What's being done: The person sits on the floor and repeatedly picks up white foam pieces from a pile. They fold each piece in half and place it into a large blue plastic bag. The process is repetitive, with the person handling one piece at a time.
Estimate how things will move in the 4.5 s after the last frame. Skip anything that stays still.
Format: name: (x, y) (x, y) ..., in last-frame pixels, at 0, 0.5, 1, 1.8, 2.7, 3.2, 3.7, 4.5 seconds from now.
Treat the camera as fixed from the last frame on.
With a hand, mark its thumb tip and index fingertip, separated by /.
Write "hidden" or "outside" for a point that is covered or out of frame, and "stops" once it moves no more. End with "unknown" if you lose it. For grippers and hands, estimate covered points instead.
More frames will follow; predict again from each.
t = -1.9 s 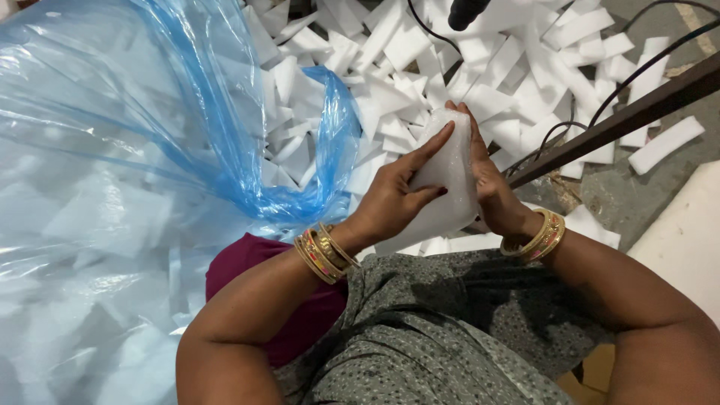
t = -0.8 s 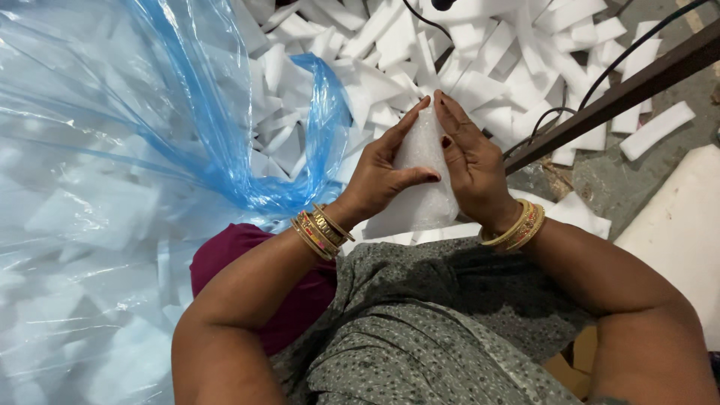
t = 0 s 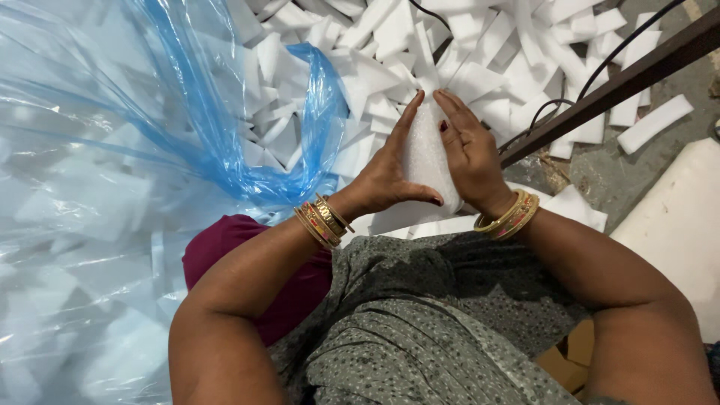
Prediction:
white foam corner cap: (425, 169) (424, 175) (389, 174) hidden hidden hidden hidden hidden
white foam rectangle: hidden hidden hidden (361, 212) (357, 203) (387, 148) (380, 154) (643, 162)
left hand: (441, 206)/(416, 91) (426, 145)/(424, 91) (370, 162)/(373, 140) (203, 51)/(200, 44) (304, 130)/(297, 124) (374, 137)/(361, 122) (370, 150)/(358, 140) (419, 171)/(417, 162)
right hand: (444, 124)/(437, 94) (439, 123)/(434, 93) (431, 121)/(429, 93) (439, 166)/(440, 146) (368, 215)/(368, 189) (403, 134)/(409, 125) (397, 142)/(401, 138) (578, 192)/(543, 189)

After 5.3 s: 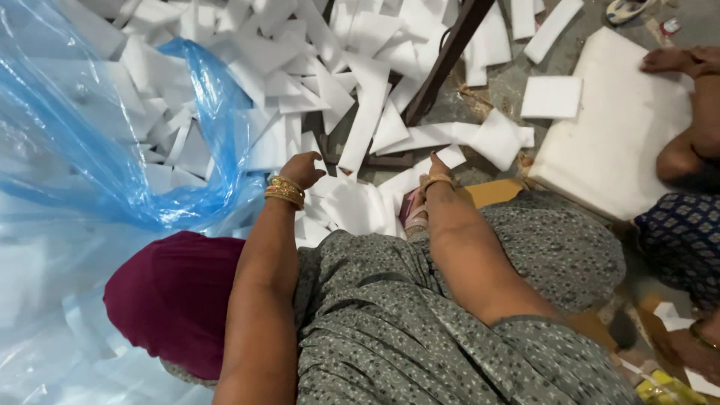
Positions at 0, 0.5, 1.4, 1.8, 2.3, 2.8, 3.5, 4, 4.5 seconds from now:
long white foam strip: (416, 175) (400, 163) (318, 123) (239, 113) (227, 151) (238, 150) (245, 153) (305, 168) (318, 167)
white foam triangle: hidden hidden hidden hidden hidden (283, 99) (253, 100) (317, 123) (329, 125)
left hand: (323, 175)/(319, 160) (326, 177)/(324, 169) (324, 136)/(317, 118) (206, 66)/(225, 62) (141, 107)/(196, 93) (167, 111)/(143, 87) (191, 88)/(192, 56) (262, 113)/(254, 78) (272, 107)/(274, 77)
right hand: (427, 144)/(428, 156) (405, 143)/(419, 149) (331, 147)/(324, 135) (305, 183)/(300, 162) (317, 201)/(298, 183) (290, 91)/(279, 76) (279, 106)/(277, 86) (332, 118)/(306, 81) (342, 121)/(319, 83)

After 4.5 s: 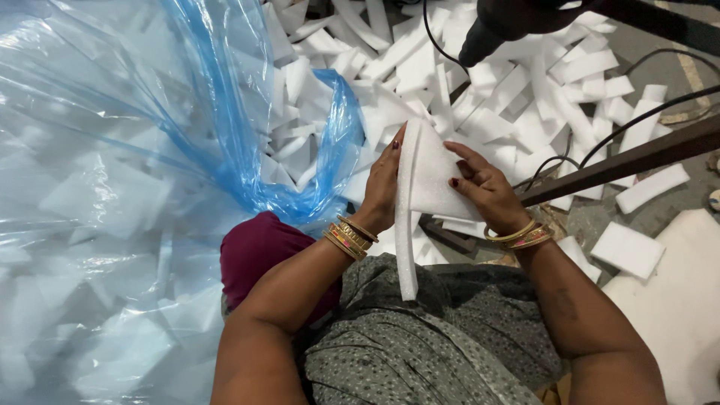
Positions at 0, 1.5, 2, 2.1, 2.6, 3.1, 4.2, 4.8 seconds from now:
long white foam strip: (405, 208) (447, 117) (449, 179) (442, 184) (417, 200) (413, 198) (339, 150) (345, 121)
white foam triangle: (436, 180) (480, 113) (478, 146) (471, 150) (452, 172) (448, 177) (378, 155) (398, 158)
left hand: (399, 147)/(409, 125) (450, 55)/(466, 61) (437, 104)/(460, 104) (431, 113)/(448, 99) (415, 134)/(422, 104) (413, 139)/(419, 106) (333, 102)/(305, 70) (326, 86)/(343, 62)
right hand: (450, 182)/(445, 146) (481, 94)/(475, 68) (493, 145)/(480, 108) (489, 153)/(477, 117) (468, 173)/(462, 130) (459, 172)/(455, 130) (424, 164)/(423, 145) (413, 197)/(424, 192)

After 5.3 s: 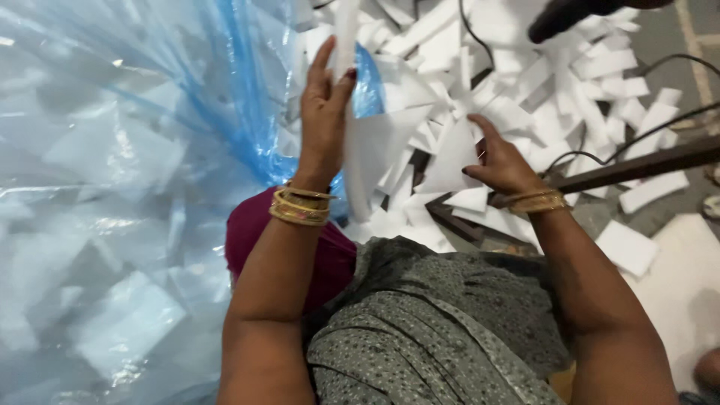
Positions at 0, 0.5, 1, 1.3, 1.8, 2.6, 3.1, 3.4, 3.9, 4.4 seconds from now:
long white foam strip: (349, 107) (384, 154) (419, 185) (419, 182) (428, 180) (491, 92) (461, 167) (433, 186) (426, 198) (422, 208)
white foam triangle: (382, 141) (399, 192) (431, 216) (435, 218) (445, 219) (511, 137) (489, 207) (457, 217) (445, 228) (440, 230)
white foam triangle: (452, 161) (466, 154) (454, 163) (456, 165) (459, 165) (526, 84) (501, 141) (472, 156) (461, 171) (467, 167)
left hand: (355, 78)/(334, 39) (394, 126)/(380, 93) (429, 157)/(427, 116) (428, 153)/(430, 117) (430, 142)/(438, 116) (485, 25)/(499, 29) (461, 116)/(471, 85) (442, 146)/(447, 104) (436, 165)/(443, 123) (447, 177)/(449, 133)
right hand: (465, 176)/(472, 120) (507, 165)/(533, 149) (467, 180)/(472, 144) (468, 174)/(475, 132) (475, 168)/(478, 130) (541, 70)/(537, 41) (520, 145)/(519, 98) (489, 162)/(491, 115) (473, 176)/(475, 128) (469, 175)/(475, 121)

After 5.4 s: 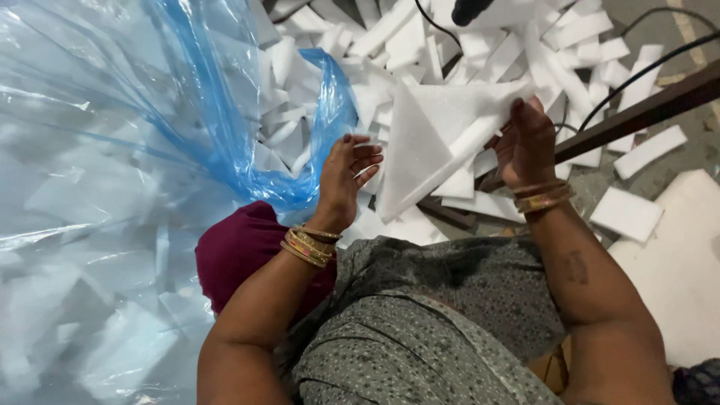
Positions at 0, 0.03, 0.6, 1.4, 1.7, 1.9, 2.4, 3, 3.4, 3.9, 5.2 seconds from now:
long white foam strip: (461, 155) (461, 154) (459, 191) (442, 127) (426, 80) (439, 95) (448, 178) (445, 197) (440, 197) (426, 177) (446, 160)
white foam triangle: (413, 158) (413, 156) (423, 191) (415, 105) (400, 58) (407, 83) (415, 169) (414, 187) (409, 188) (394, 168) (408, 152)
white foam triangle: (456, 107) (456, 107) (440, 132) hidden hidden hidden hidden hidden hidden (414, 99) hidden
left hand: (362, 146)/(365, 135) (365, 148)/(364, 132) (416, 170)/(411, 127) (412, 73)/(415, 34) (400, 19)/outside (401, 48)/(402, 4) (416, 142)/(415, 100) (418, 161)/(422, 117) (414, 161)/(420, 111) (398, 141)/(389, 78) (409, 144)/(407, 79)
right hand: (521, 101)/(503, 93) (517, 101)/(503, 96) (451, 123)/(439, 115) (450, 29)/(431, 29) outside (437, 0)/outside (438, 99)/(419, 78) (439, 117)/(425, 90) (436, 117)/(426, 87) (420, 146)/(431, 96) (451, 109)/(432, 89)

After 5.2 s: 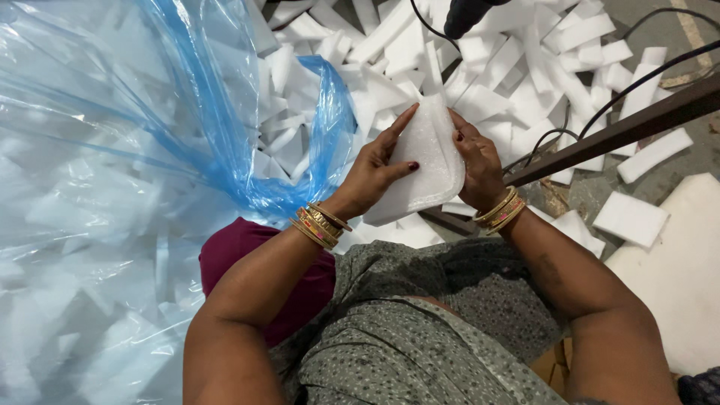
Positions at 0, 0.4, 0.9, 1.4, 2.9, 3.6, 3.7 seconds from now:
long white foam strip: (454, 186) (452, 142) (446, 99) (461, 196) (431, 214) hidden hidden
white foam triangle: (416, 178) (414, 133) (407, 87) (424, 179) (396, 196) hidden hidden
left hand: (417, 171)/(413, 106) (415, 118)/(416, 58) (412, 64)/(418, 3) (427, 164)/(432, 99) (403, 172)/(415, 128) (193, 42)/(191, 35) (218, 51)/(215, 46)
right hand: (459, 135)/(438, 114) (461, 87)/(440, 69) (468, 45)/(456, 27) (466, 138)/(460, 101) (467, 123)/(444, 99) (419, 185)/(421, 169) (424, 191)/(426, 174)

